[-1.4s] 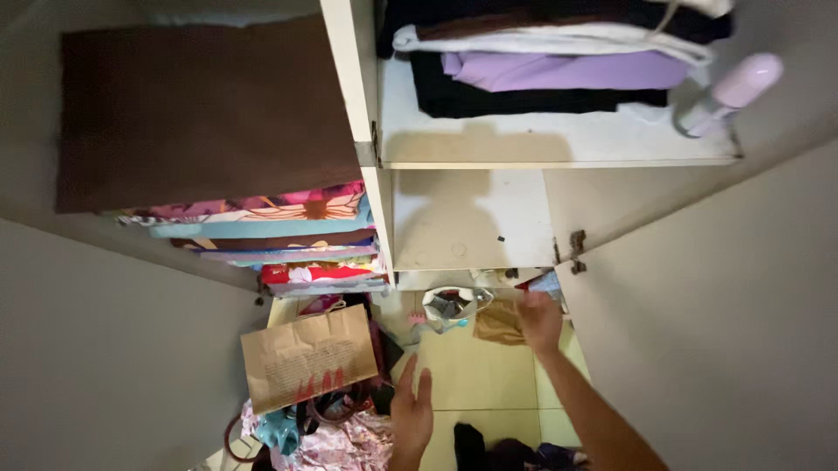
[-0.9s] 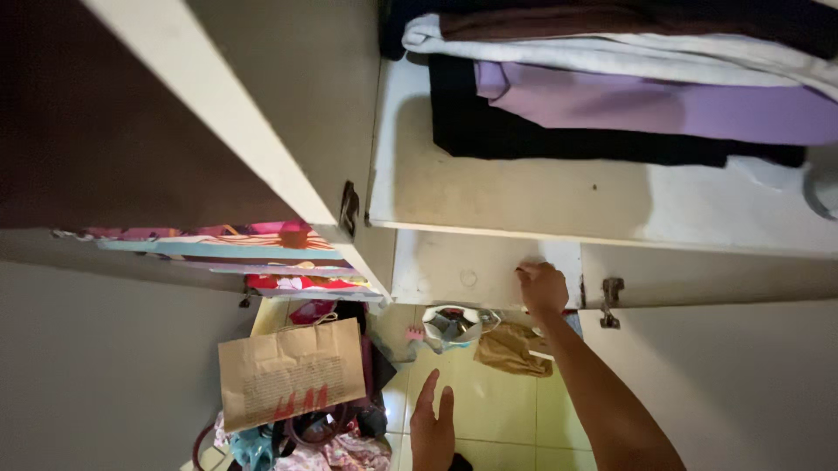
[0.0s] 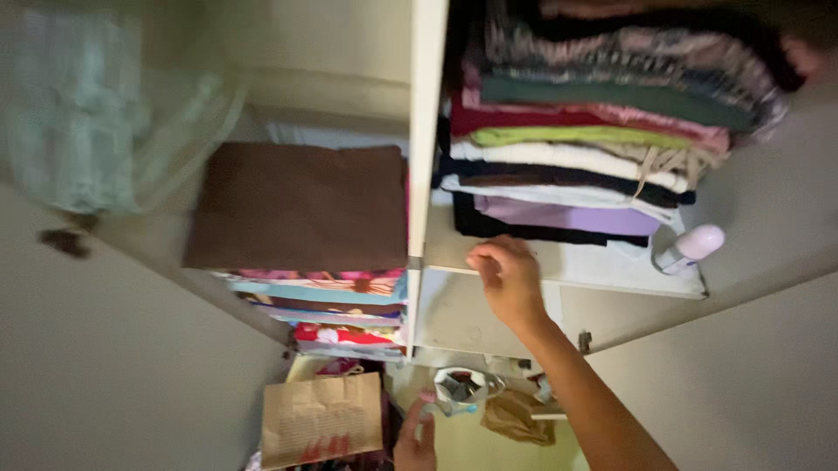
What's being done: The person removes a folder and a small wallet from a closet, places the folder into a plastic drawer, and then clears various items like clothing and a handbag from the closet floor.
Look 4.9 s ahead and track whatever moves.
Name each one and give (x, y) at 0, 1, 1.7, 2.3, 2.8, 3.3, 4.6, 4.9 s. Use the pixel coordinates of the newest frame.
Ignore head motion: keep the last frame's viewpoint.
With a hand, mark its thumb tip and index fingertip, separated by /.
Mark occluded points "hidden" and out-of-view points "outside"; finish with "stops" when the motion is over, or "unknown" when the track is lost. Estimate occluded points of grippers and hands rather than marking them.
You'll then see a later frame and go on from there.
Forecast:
left hand: (429, 417)/(423, 398) outside outside outside outside outside unknown
right hand: (476, 258)/(475, 259) outside outside unknown

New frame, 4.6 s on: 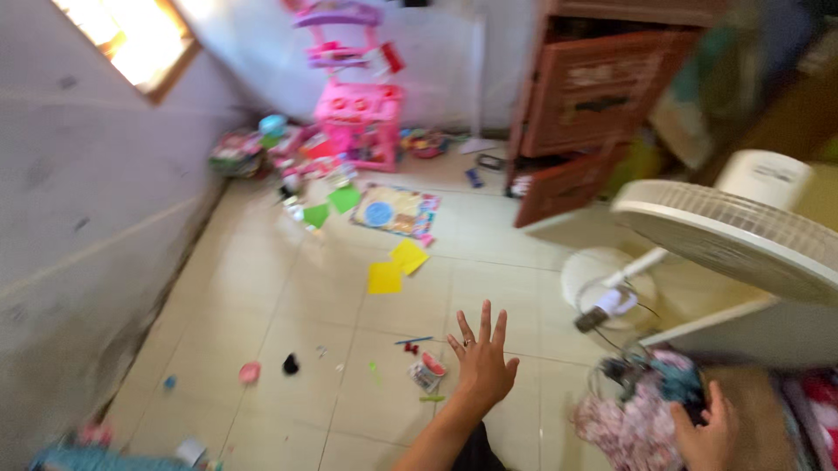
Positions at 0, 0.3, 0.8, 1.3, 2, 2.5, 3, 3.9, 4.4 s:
white standing fan: (740, 225) (740, 225) (740, 225) (740, 225) (740, 225) (740, 225) (590, 307) (568, 294) (571, 284)
left hand: (516, 363)/(500, 310) (443, 343)/(416, 302) (364, 275)/(333, 244) (386, 216)/(367, 180) (480, 172)/(473, 137) (539, 161)/(558, 137) (602, 117)/(619, 112) (703, 191)/(727, 194) (705, 200)/(732, 204)
right hand: (670, 394)/(716, 368) (601, 354)/(630, 323) (543, 277)/(569, 248) (532, 234)/(558, 213) (539, 154)/(566, 137) (585, 134)/(621, 121) (635, 158)/(666, 157) (636, 191)/(666, 206) (636, 189)/(658, 208)

